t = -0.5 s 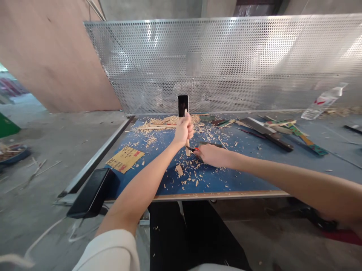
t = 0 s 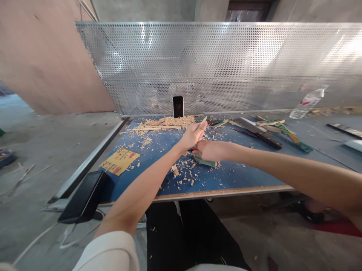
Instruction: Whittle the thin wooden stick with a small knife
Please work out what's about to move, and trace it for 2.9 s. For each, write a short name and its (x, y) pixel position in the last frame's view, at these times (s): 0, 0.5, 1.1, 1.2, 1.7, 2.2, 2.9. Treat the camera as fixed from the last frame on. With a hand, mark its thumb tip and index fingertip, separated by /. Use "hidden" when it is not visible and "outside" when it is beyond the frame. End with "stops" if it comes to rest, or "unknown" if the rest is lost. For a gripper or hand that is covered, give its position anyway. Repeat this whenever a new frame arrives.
thin flat wooden stick: (194, 136) (181, 135) (175, 137) (175, 136) (183, 135) (194, 135) (191, 135)
left hand: (209, 121)/(199, 132) (181, 111)/(179, 126) (169, 113)/(170, 127) (170, 113)/(171, 127) (185, 112)/(182, 127) (206, 121)/(197, 133) (200, 117)/(194, 130)
right hand: (194, 152)/(201, 157) (191, 153)/(194, 157) (186, 151)/(193, 158) (186, 152)/(193, 158) (189, 152)/(195, 156) (192, 154)/(200, 158) (192, 155)/(199, 160)

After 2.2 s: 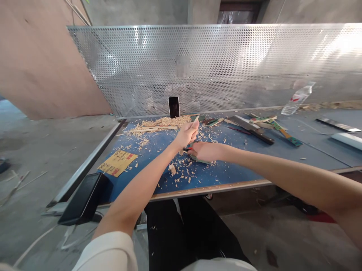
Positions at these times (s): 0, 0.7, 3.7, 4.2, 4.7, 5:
thin flat wooden stick: (189, 135) (186, 135) (174, 136) (185, 135) stops
left hand: (200, 120)/(192, 132) (194, 117)/(189, 129) (170, 111)/(171, 125) (194, 115)/(191, 127) (195, 117)/(189, 129) (196, 117)/(191, 129)

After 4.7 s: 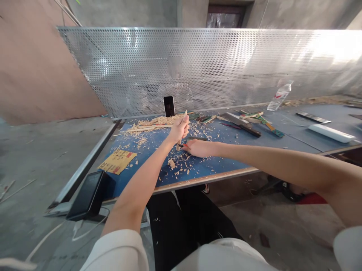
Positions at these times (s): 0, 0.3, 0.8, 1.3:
left hand: (190, 114)/(185, 126) (191, 115)/(187, 125) (187, 114)/(185, 125) (181, 112)/(179, 124)

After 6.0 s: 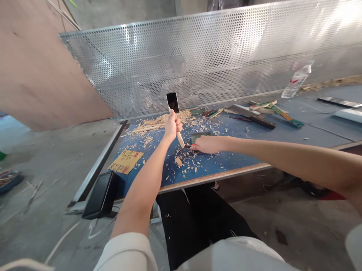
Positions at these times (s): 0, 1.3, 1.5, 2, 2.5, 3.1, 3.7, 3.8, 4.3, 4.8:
thin flat wooden stick: (176, 129) (175, 122) (177, 120) (182, 134) (185, 131) (184, 131) (184, 135) (185, 134) (192, 126) (193, 126)
orange utility knife: (196, 146) (201, 122) (207, 117) (205, 118) (204, 118) (204, 118) (204, 117) (205, 117) (212, 112) (212, 112)
left hand: (172, 107)/(174, 120) (153, 113)/(164, 121) (159, 115)/(164, 116) (191, 131)/(195, 135) (192, 132)/(194, 133) (191, 129)/(191, 132) (189, 127)/(195, 135) (190, 127)/(195, 135) (192, 130)/(191, 132) (191, 129)/(192, 134)
right hand: (190, 149)/(201, 154) (189, 125)/(195, 128) (195, 119)/(197, 120) (195, 121)/(194, 121) (195, 119)/(195, 120) (195, 118)/(194, 120) (195, 118)/(195, 121) (196, 117)/(196, 120) (202, 109)/(206, 114) (202, 110)/(206, 114)

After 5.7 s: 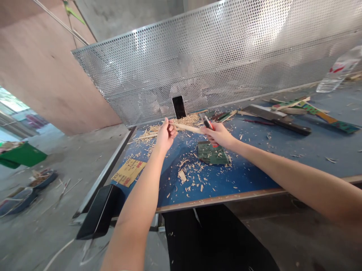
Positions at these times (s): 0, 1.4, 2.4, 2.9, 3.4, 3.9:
thin flat wooden stick: (186, 127) (187, 150) (183, 148) (185, 151) (189, 153) (182, 147)
orange utility knife: (210, 126) (201, 145) (204, 147) (196, 144) (201, 147) (197, 144)
left hand: (167, 116)/(171, 122) (181, 123)/(182, 130) (176, 123)/(176, 131) (180, 120)/(180, 131) (183, 126)/(184, 133) (175, 118)/(176, 128)
right hand: (199, 129)/(208, 131) (191, 148)/(200, 149) (196, 144)/(207, 149) (191, 140)/(199, 144) (201, 144)/(201, 146) (193, 139)/(200, 144)

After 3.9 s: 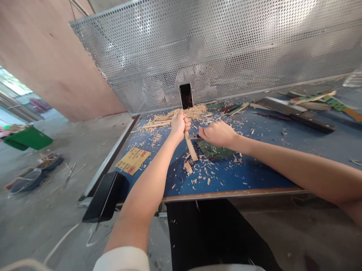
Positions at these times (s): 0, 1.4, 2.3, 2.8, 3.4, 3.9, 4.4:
thin flat wooden stick: (188, 139) (193, 145) (191, 145) (191, 145) (180, 137) (190, 144) (190, 144)
orange utility knife: (205, 135) (205, 135) (205, 144) (206, 144) (203, 147) (203, 142) (205, 145)
left hand: (182, 106)/(183, 118) (190, 116)/(185, 121) (187, 118)/(185, 123) (182, 117)/(184, 123) (167, 114)/(169, 119) (185, 117)/(186, 122) (184, 117)/(183, 122)
right hand: (201, 130)/(207, 136) (202, 129)/(208, 135) (204, 139)/(204, 142) (210, 142)/(207, 143) (209, 145)/(203, 143) (200, 137)/(205, 140) (204, 143)/(206, 145)

